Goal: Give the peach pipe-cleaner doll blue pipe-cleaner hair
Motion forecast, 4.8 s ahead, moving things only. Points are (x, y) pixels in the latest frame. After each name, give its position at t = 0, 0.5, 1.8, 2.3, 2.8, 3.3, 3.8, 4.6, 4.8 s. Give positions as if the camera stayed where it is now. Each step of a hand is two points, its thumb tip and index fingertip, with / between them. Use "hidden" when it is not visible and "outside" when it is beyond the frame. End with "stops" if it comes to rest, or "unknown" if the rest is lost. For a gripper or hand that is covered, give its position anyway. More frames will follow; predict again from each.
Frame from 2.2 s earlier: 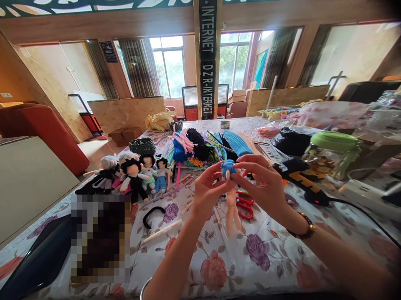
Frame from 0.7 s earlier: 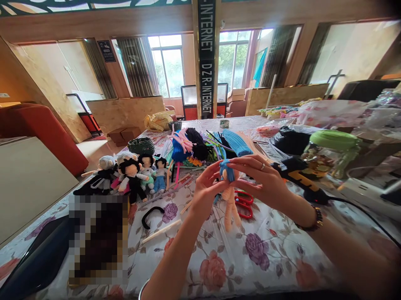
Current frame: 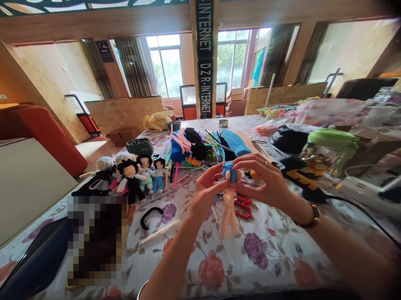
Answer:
short blue pipe-cleaner piece: (234, 174) (237, 170) (241, 170) hidden hidden hidden (239, 170) hidden hidden
left hand: (231, 180)/(227, 164) (230, 179)/(225, 164) (243, 193)/(245, 173) (240, 188)/(239, 169) (240, 189)/(240, 170) (241, 189)/(238, 164) (232, 179)/(221, 157) (232, 177)/(223, 162) (232, 178)/(223, 163)
right hand: (232, 183)/(233, 170) (235, 180)/(242, 160) (239, 173)/(250, 152) (234, 183)/(230, 163) (233, 180)/(233, 158) (235, 178)/(241, 152) (238, 177)/(239, 158) (230, 180)/(236, 156) (231, 180)/(237, 172)

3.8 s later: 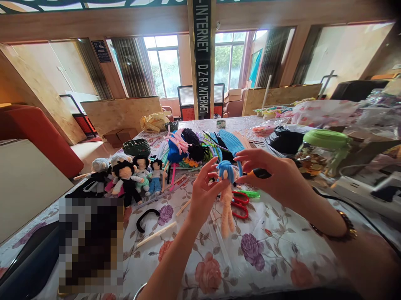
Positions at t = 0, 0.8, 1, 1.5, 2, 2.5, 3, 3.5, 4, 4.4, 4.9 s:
left hand: (229, 180)/(217, 158) (228, 179)/(219, 163) stops
right hand: (234, 179)/(235, 159) (227, 181)/(232, 157) (228, 181)/(234, 173) (228, 180)/(229, 164) (232, 179)/(236, 159) (230, 183)/(232, 167) (231, 183)/(226, 174) stops

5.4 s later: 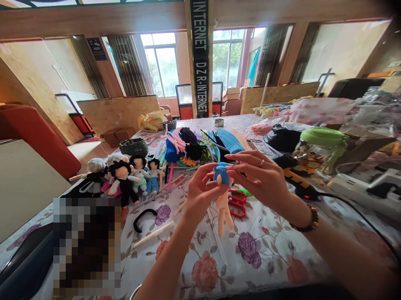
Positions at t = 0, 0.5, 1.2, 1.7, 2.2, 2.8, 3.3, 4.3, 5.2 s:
peach pipe-cleaner doll with blue hair: (222, 198) (226, 199) (230, 200) (227, 193) (220, 187) (222, 186) (227, 187) (227, 197) (215, 208)
left hand: (228, 185)/(218, 167) (228, 183)/(223, 168) (231, 187)/(225, 169) (230, 185)/(219, 166) (224, 191)/(222, 189) (225, 192)/(227, 194) (228, 189)/(214, 172) (224, 176)/(212, 165) (220, 182)/(213, 177)
right hand: (230, 172)/(226, 174) (227, 173)/(229, 172) (229, 171)/(230, 173) (228, 175)/(225, 173) (229, 185)/(227, 176) (229, 185)/(226, 179) (229, 177)/(225, 175) (223, 177)/(218, 166) (225, 174)/(223, 174)

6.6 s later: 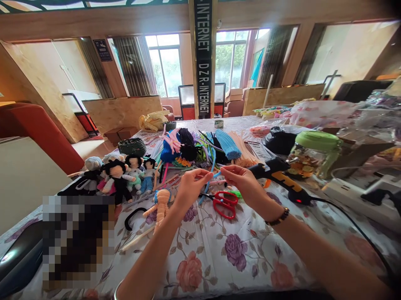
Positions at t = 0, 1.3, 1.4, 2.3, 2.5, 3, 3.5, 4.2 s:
short blue pipe-cleaner piece: (216, 174) (211, 180) (211, 180) (201, 177) (200, 174) (207, 160) (212, 150) (215, 147)
red-handled scissors: (222, 203) (222, 203) (222, 203) (217, 208) (212, 211) (213, 210) (218, 213) (218, 213)
green lighter: (236, 194) hidden hidden hidden (236, 220) (230, 207) (223, 194) (222, 177)
left hand: (215, 173)/(213, 178) (213, 175)/(212, 177) (213, 175)/(212, 178) (201, 169)/(195, 169) (201, 167)/(195, 167) (211, 157)/(206, 156) (213, 145)/(208, 145) (217, 140)/(213, 138)
right hand: (221, 170)/(222, 171) (212, 181)/(213, 166) (212, 181)/(212, 166) (225, 200)/(225, 197) (221, 204)/(221, 202) (218, 203)/(213, 190) (213, 205)/(211, 180) (220, 169)/(221, 182)

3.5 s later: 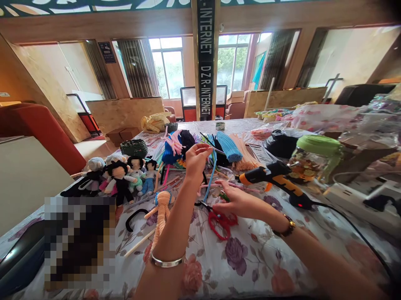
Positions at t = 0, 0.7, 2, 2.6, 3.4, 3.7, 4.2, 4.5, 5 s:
short blue pipe-cleaner piece: (214, 153) (217, 150) (216, 167) (215, 170) stops
green lighter: (224, 197) (223, 180) (215, 185) (216, 187) (216, 186) (215, 186) (220, 186) (227, 181) (229, 188)
left hand: (214, 148)/(210, 147) (218, 143)/(214, 141) (218, 163)/(217, 156) (217, 166)/(214, 159) stops
right hand: (214, 207)/(212, 183) (221, 171)/(222, 185) (212, 186)/(213, 189) (215, 186)/(213, 183) (215, 186)/(214, 183) (214, 185)/(213, 183) (221, 178)/(220, 181) (218, 182)/(225, 177) (229, 197)/(227, 189)

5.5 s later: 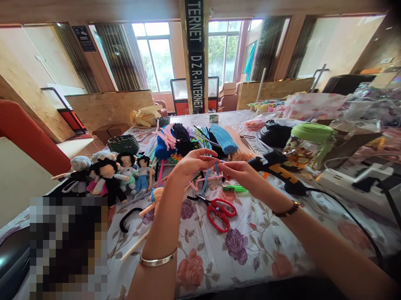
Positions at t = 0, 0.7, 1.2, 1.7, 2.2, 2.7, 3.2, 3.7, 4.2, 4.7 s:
short blue pipe-cleaner piece: (217, 167) (220, 163) (221, 165) hidden hidden hidden (222, 159) (216, 160) (212, 160) (211, 160)
left hand: (220, 166)/(217, 156) (224, 159)/(220, 158) (225, 163)/(224, 165) (227, 166)/(226, 163) (226, 167)/(226, 164) (225, 167)/(224, 165) (223, 157)/(218, 159) (220, 157)/(216, 161) stops
right hand: (219, 166)/(215, 174) (218, 168)/(216, 170) (220, 167)/(216, 168) (223, 161)/(222, 169) (221, 164)/(226, 169) (222, 162)/(225, 167) (223, 161)/(221, 167) (214, 193)/(212, 191) (217, 210)/(218, 214) (227, 179)/(222, 180)

